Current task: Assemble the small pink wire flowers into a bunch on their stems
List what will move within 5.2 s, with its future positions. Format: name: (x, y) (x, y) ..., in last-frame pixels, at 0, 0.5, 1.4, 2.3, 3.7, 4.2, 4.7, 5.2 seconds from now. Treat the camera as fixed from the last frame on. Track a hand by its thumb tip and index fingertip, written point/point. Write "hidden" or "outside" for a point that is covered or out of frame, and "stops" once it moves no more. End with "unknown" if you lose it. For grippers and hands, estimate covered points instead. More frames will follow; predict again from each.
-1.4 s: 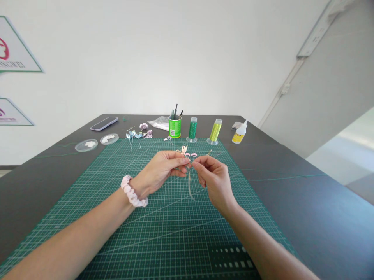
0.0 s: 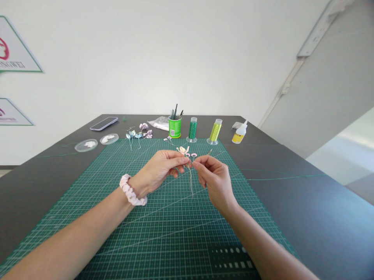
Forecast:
left hand: (192, 160)/(190, 166) (192, 159)/(191, 165) (196, 159)/(191, 165) (192, 158)/(189, 162) stops

